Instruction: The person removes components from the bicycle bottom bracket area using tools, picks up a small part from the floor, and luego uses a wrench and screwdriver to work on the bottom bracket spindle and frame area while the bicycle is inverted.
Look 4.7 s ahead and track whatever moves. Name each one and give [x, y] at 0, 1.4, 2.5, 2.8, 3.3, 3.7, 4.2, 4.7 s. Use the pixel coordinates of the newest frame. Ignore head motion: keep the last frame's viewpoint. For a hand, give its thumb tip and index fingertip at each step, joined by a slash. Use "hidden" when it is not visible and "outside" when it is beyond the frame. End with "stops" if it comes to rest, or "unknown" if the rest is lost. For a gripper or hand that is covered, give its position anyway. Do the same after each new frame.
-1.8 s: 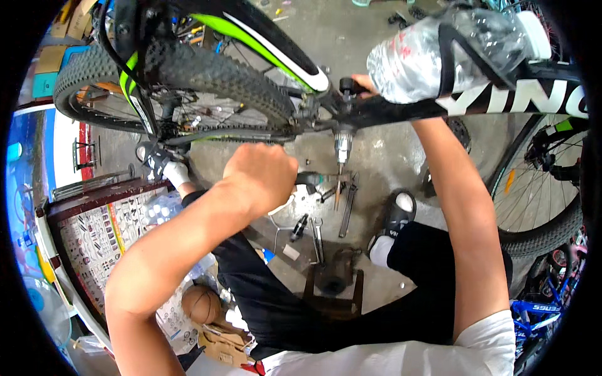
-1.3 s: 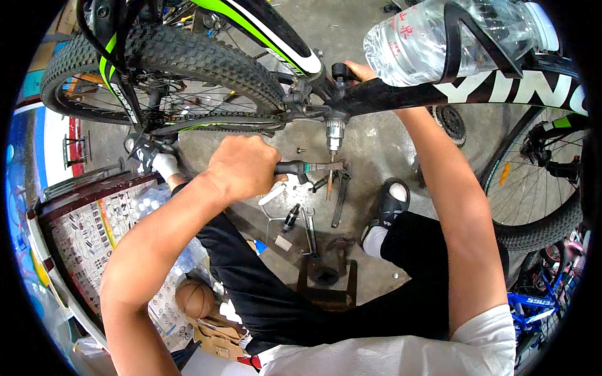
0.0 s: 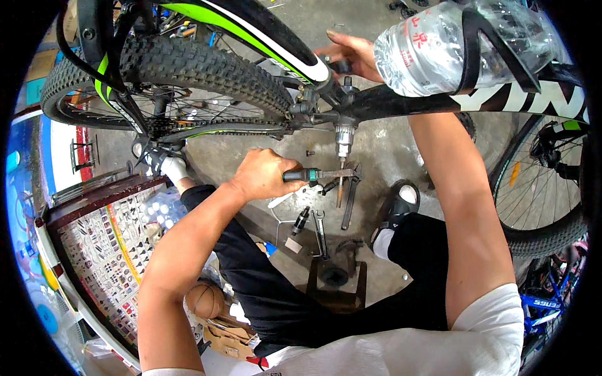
large adjustable wrench: [350, 199] [350, 195] [369, 74] [365, 71] [355, 60] [359, 71] [366, 81] [348, 90]
right hand: [329, 35]/[313, 51] [341, 199]/[361, 190] [389, 74]/[383, 54] [389, 66]/[383, 48] [391, 60]/[386, 48] [382, 73]/[380, 66] [371, 92]/[373, 81] [343, 98]/[340, 92]

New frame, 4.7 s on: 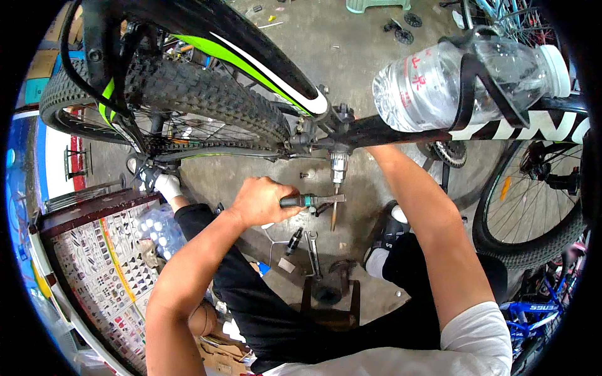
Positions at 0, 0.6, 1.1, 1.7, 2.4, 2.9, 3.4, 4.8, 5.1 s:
large adjustable wrench: [346, 117] [366, 104] [389, 72] [350, 117] [368, 107] [374, 92] [364, 109] [367, 105] [375, 101]
right hand: [338, 120]/[335, 114] [411, 100]/[406, 92] [391, 89]/[384, 82] [352, 123]/[347, 115] [376, 112]/[369, 103] [408, 107]/[401, 97] [414, 107]/[406, 97] [371, 109]/[370, 105] [391, 87]/[388, 75]

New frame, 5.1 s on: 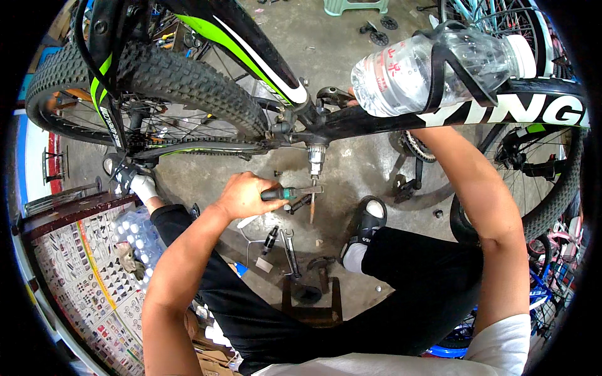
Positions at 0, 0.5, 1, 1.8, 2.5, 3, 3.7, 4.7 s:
green-handled pliers: [286, 194] [283, 195] [283, 195] [291, 225] [314, 237] stops
large adjustable wrench: [344, 99] [339, 102] [324, 110] [352, 164] stops
left hand: [279, 205]/[271, 194] [278, 206]/[271, 194] [279, 205]/[271, 192] [292, 239]/[286, 232] [306, 208]/[308, 221] [309, 210]/[306, 217] [303, 207]/[310, 218] [297, 201]/[311, 217]
right hand: [360, 86]/[357, 76] [357, 89]/[353, 75] [314, 109]/[308, 101] [349, 142]/[353, 138] [328, 106]/[330, 102] [319, 84]/[322, 87] [301, 104]/[311, 109] [309, 110]/[293, 100]

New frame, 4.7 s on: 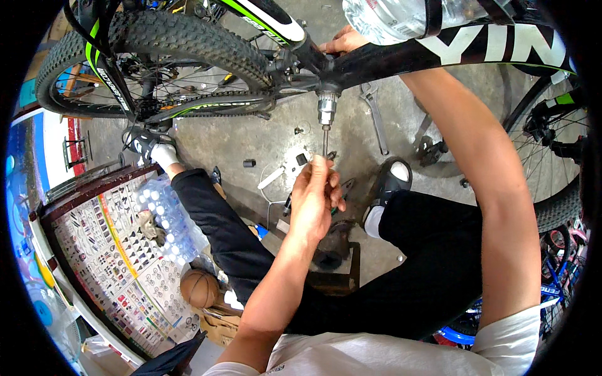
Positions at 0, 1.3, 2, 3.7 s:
long thin metal bolt: [325, 149] [306, 154] [275, 171] [265, 197]
silver bottom bracket socket tool: [326, 108] [326, 108] hidden [405, 128]
left hand: [314, 156]/[329, 173] [301, 171]/[312, 176] [268, 182]/[276, 184] [270, 225]/[275, 221]
right hand: [328, 63]/[311, 53] [351, 101]/[350, 104] [327, 171]/[334, 162] [396, 169]/[399, 150]

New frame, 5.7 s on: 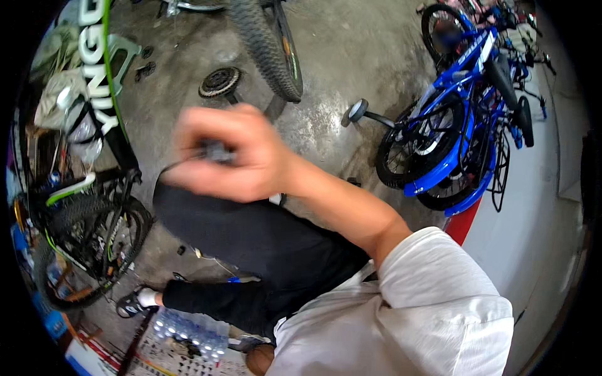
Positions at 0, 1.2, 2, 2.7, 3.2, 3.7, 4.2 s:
long thin metal bolt: hidden hidden [189, 304] hidden hidden [91, 369] [94, 368]
silver bottom bracket socket tool: [216, 150] [216, 138] hidden hidden hidden hidden hidden
right hand: [177, 181]/[186, 161] [219, 141]/[219, 134] [263, 108]/[263, 105] [170, 270]/[168, 258] [179, 242]/[178, 230] [191, 251]/[196, 242] [151, 270]/[157, 261]

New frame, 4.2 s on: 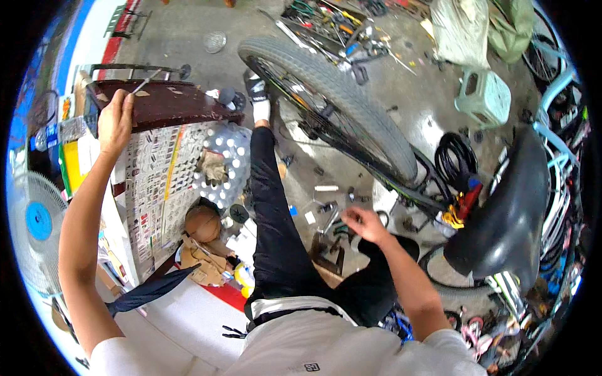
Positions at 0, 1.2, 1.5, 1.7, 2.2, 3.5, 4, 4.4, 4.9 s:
long thin metal bolt: [144, 83] [181, 108] [173, 68] [200, 42] outside [514, 232] [527, 220] [492, 272] [435, 323]
silver bottom bracket socket tool: hidden hidden hidden [392, 271] [453, 268] hidden hidden hidden hidden
black and green mountain bike: [442, 211] [442, 211] [442, 211] [442, 211] [442, 211] [452, 196] [429, 183] [408, 225] [395, 232]
left hand: [129, 94]/[126, 101] [169, 118]/[156, 130] [176, 76]/[171, 97] [208, 42]/[194, 66] [244, 2]/[222, 18] [511, 226]/[511, 188] [522, 232]/[522, 192] [483, 290]/[495, 251] [429, 323]/[444, 300]
right hand: [345, 220]/[346, 214] [356, 331]/[348, 337] [368, 273]/[361, 269] [404, 262]/[385, 267] [517, 220]/[481, 215] [514, 188]/[475, 169] [326, 50]/[322, 81] [279, 115]/[286, 143] [258, 144]/[263, 168]

